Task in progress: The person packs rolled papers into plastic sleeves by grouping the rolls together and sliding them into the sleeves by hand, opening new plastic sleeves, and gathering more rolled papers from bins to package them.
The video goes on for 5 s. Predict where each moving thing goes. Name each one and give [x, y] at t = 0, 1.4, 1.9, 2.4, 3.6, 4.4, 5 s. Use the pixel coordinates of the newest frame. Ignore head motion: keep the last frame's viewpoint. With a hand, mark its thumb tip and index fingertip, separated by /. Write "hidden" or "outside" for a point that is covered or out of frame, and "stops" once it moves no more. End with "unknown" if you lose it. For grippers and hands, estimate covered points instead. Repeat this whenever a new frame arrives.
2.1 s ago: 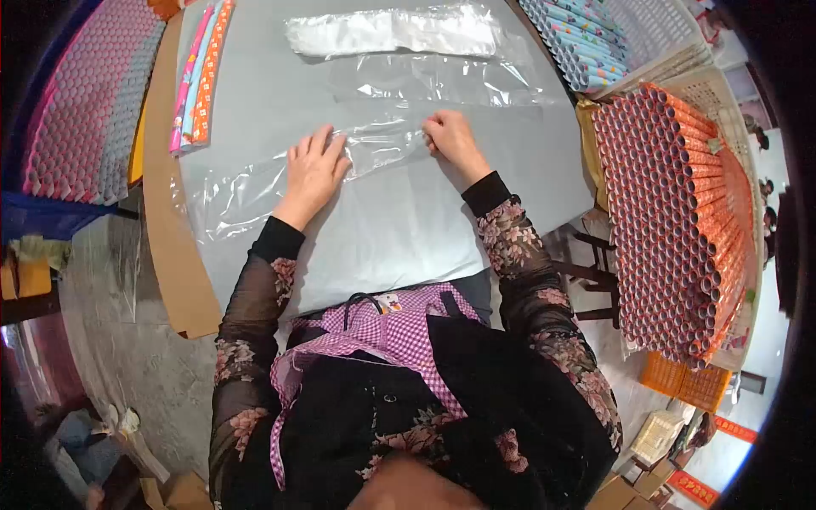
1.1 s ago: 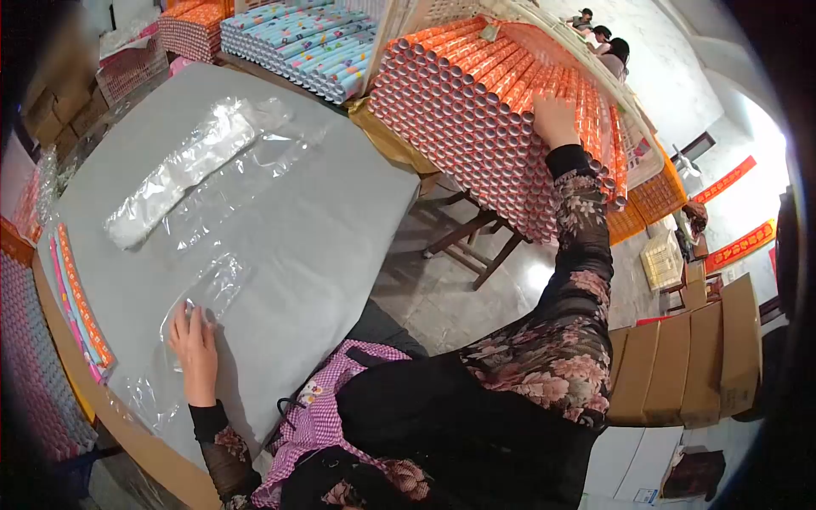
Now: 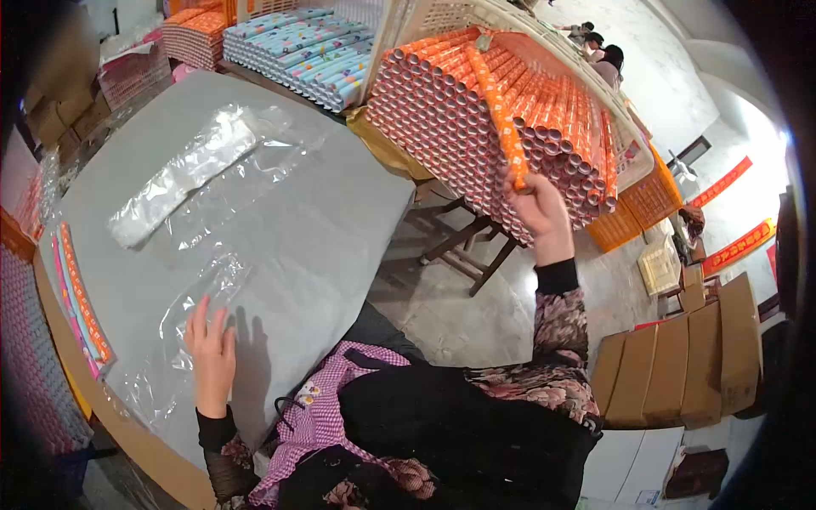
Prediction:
orange patterned paper roll: [498, 112] [242, 327] [252, 331] [273, 281] [287, 294] [281, 294] [256, 317]
left hand: [222, 335]/[218, 313] [253, 374]/[255, 373] [242, 376]/[231, 369] [214, 382]/[204, 368] [216, 381]/[206, 375] [214, 380]/[202, 370] [232, 384]/[218, 371]
right hand: [522, 176]/[507, 165] [255, 313]/[230, 313] [279, 310]/[262, 302] [283, 289]/[268, 275] [325, 78]/[316, 79] [308, 87]/[302, 85] [230, 282]/[202, 298]

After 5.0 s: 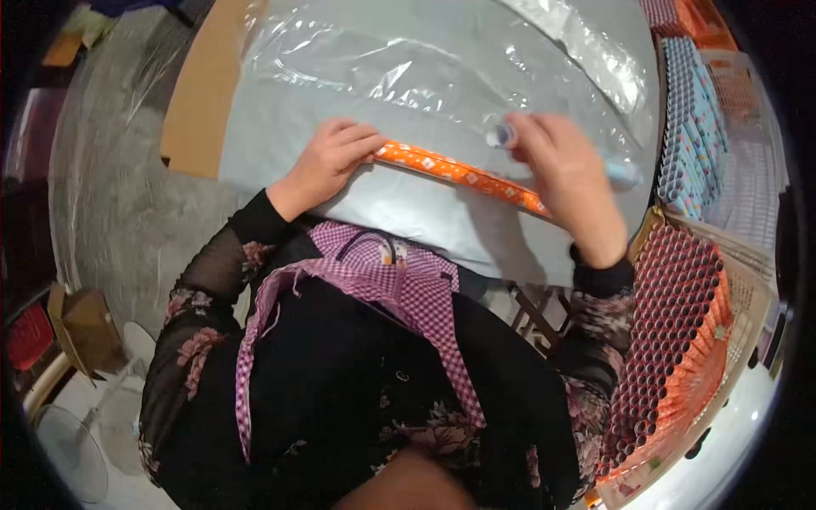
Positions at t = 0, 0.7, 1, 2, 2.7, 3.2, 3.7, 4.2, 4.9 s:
orange patterned paper roll: [474, 177] [460, 183] [454, 183] [451, 194] [446, 195] [451, 196] [476, 206] [431, 197] hidden
light blue patterned paper roll: [567, 158] [578, 157] [541, 168] [483, 167] [452, 170] [456, 174] [477, 186] [434, 170] hidden
left hand: [369, 157]/[382, 136] [369, 164]/[373, 147] [366, 170]/[371, 153] [360, 176]/[362, 159] [357, 173]/[354, 155] [360, 169]/[354, 152] [359, 174]/[358, 148] [364, 174]/[366, 138] [390, 172]/[404, 156]
right hand: [532, 154]/[510, 119] [501, 121]/[489, 104] [441, 143]/[425, 122] [399, 142]/[386, 128] [360, 146]/[362, 130] [366, 147]/[362, 130] [392, 187]/[399, 141] [409, 138]/[403, 92] unknown

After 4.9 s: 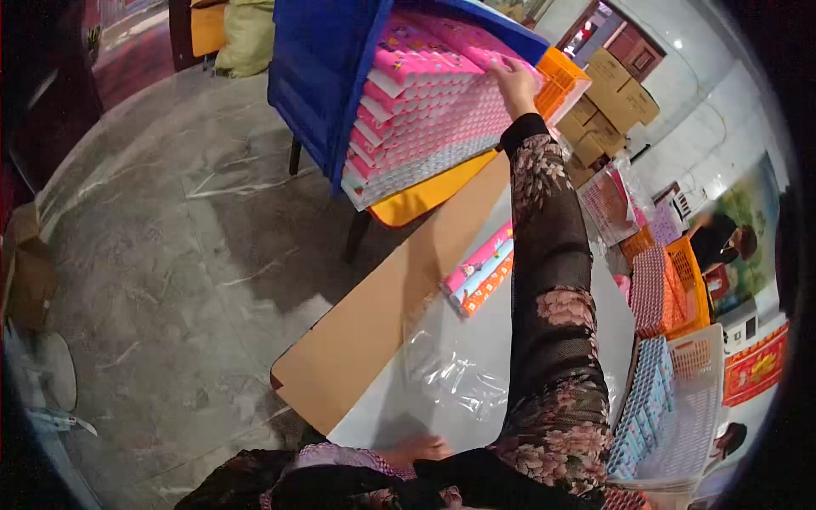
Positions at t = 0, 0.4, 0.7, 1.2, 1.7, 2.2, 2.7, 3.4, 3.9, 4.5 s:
orange patterned paper roll: hidden hidden hidden hidden [467, 486] [492, 500] [497, 502] [493, 499] stops
light blue patterned paper roll: hidden hidden hidden hidden [478, 480] [504, 490] [508, 492] [501, 489] [501, 489] [494, 488]
pink patterned paper roll: [482, 41] [470, 40] [487, 58] [482, 51] [563, 175] [580, 476] [521, 476] [506, 474] stops
left hand: [432, 461]/[448, 455] [438, 452]/[456, 443] [428, 459]/[448, 452] [429, 461]/[452, 455] [433, 477]/[445, 461] [438, 475]/[451, 459] [439, 474]/[459, 457] [438, 473]/[463, 474] stops
right hand: [485, 61]/[498, 58] [483, 64]/[496, 65] [514, 86]/[514, 92] [494, 85]/[510, 81] [603, 282]/[601, 278] outside [456, 492]/[451, 482] [462, 475]/[444, 473] [454, 488]/[444, 498] [497, 481]/[499, 466]

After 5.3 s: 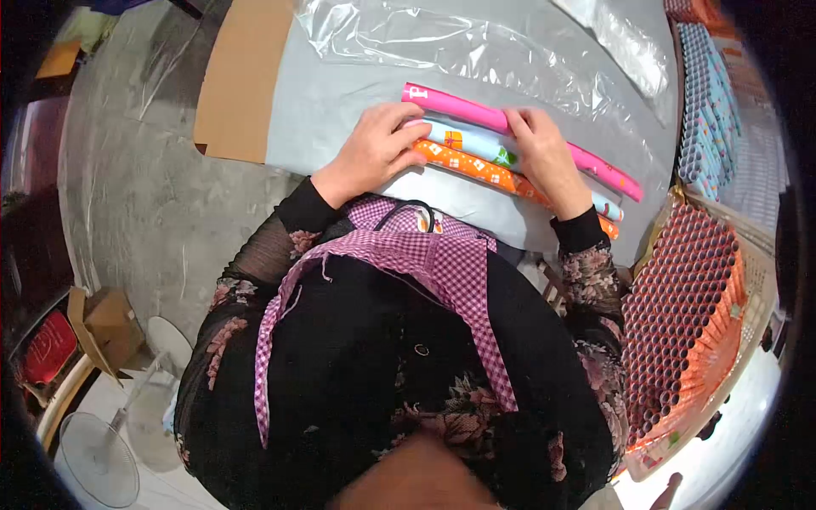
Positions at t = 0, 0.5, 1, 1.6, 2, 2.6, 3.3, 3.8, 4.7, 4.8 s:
orange patterned paper roll: [513, 184] [510, 180] [512, 181] [515, 183] [513, 179] [550, 199] [562, 203] stops
light blue patterned paper roll: [513, 159] [509, 157] [512, 158] [524, 164] [527, 167] [551, 179] [566, 187] [563, 187] stops
pink patterned paper roll: [528, 130] [524, 138] [522, 140] [528, 148] [529, 148] [557, 163] [571, 170] [566, 169] stops
clear plastic sleeve: [418, 38] [418, 38] [418, 38] [418, 38] [418, 38] [418, 38] [437, 48] [375, 47] [364, 50] [366, 52]
left hand: [421, 159]/[427, 127] [421, 161]/[428, 129] [425, 159]/[427, 126] [424, 159]/[428, 128] [350, 82]/[368, 54] [439, 118]/[443, 85] [441, 81]/[449, 68] [482, 78]/[454, 63] [477, 108]/[471, 105] [480, 115]/[472, 112]
right hand: [524, 140]/[508, 112] [513, 141]/[503, 120] [515, 143]/[500, 121] [453, 187]/[466, 105] [456, 171]/[466, 109] [460, 175]/[475, 115] [493, 172]/[500, 130] [492, 170]/[497, 128] [485, 170]/[498, 114] [485, 169]/[496, 116]

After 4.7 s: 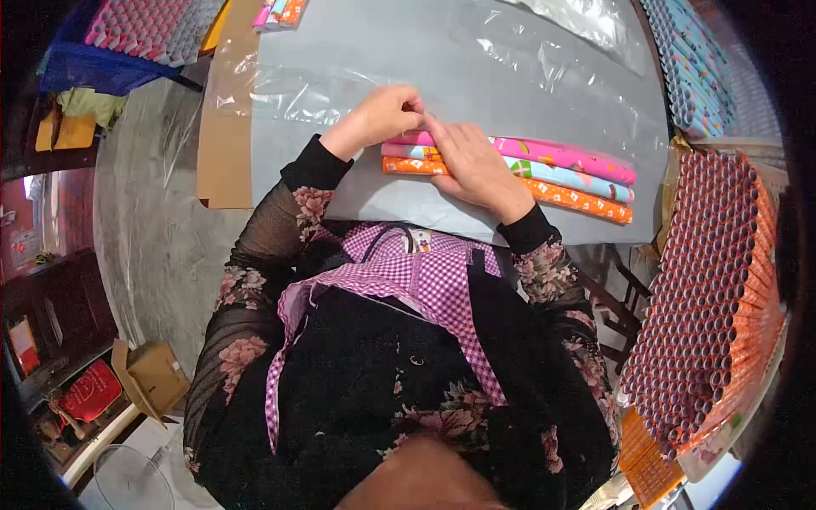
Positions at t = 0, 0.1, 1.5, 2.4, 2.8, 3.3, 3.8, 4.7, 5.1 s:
orange patterned paper roll: [523, 187] [523, 187] [508, 176] [517, 166] [514, 162] [503, 159] [486, 148] [484, 157] [473, 160]
light blue patterned paper roll: [522, 168] [522, 168] [516, 160] [519, 149] [516, 146] [502, 142] [493, 137] [488, 141] [482, 143]
pink patterned paper roll: [520, 148] [520, 148] [512, 140] [518, 129] [517, 128] [506, 127] [495, 120] [496, 124] [493, 127]
clear plastic sleeve: [316, 96] [317, 96] [318, 80] [302, 92] [298, 99] [298, 98] [295, 90] [291, 96] [295, 102]
left hand: [418, 116]/[414, 116] [420, 121]/[414, 122] [372, 88]/[373, 79] [377, 118]/[375, 113] [382, 118]/[378, 115] [388, 107]/[381, 105] [387, 129]/[367, 120] [367, 130]/[364, 75] [374, 139]/[377, 91]
right hand: [442, 172]/[429, 114] [442, 172]/[430, 116] [442, 161]/[430, 106] [442, 139]/[433, 94] [434, 134]/[427, 92] [420, 130]/[409, 90] [406, 122]/[399, 83] [395, 124]/[389, 76] [413, 144]/[412, 86]

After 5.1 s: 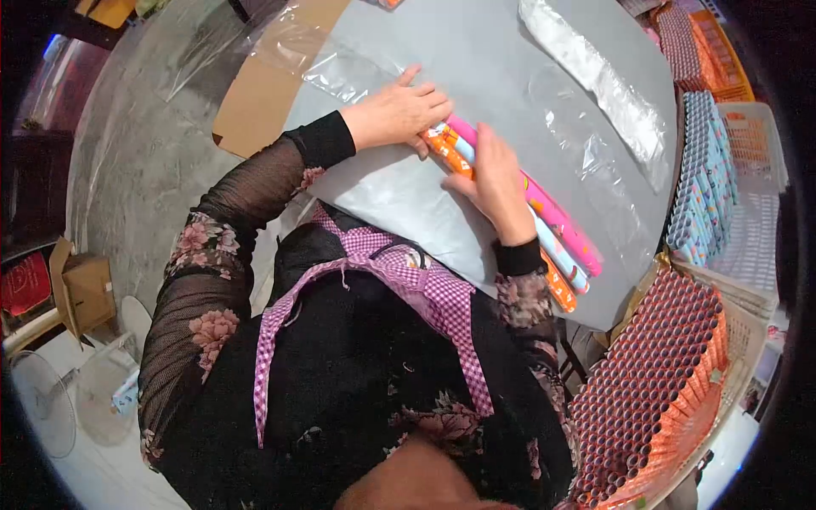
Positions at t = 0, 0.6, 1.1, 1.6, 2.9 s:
orange patterned paper roll: [501, 212] [500, 205] [479, 185] [460, 183] [474, 224]
light blue patterned paper roll: [515, 200] [509, 193] [488, 175] [470, 167] [490, 211]
pink patterned paper roll: [530, 191] [519, 183] [498, 164] [481, 156] [502, 195]
clear plastic sleeve: [344, 76] [351, 88] [355, 93] [363, 94] [389, 117]
left hand: [417, 151]/[444, 110] [436, 177]/[454, 139] [456, 198]/[481, 154] [459, 212]/[486, 169] [466, 231]/[501, 173]
right hand: [453, 174]/[480, 123] [531, 244]/[549, 203] [494, 207]/[511, 166] [500, 234]/[531, 187] [553, 253]/[554, 230]

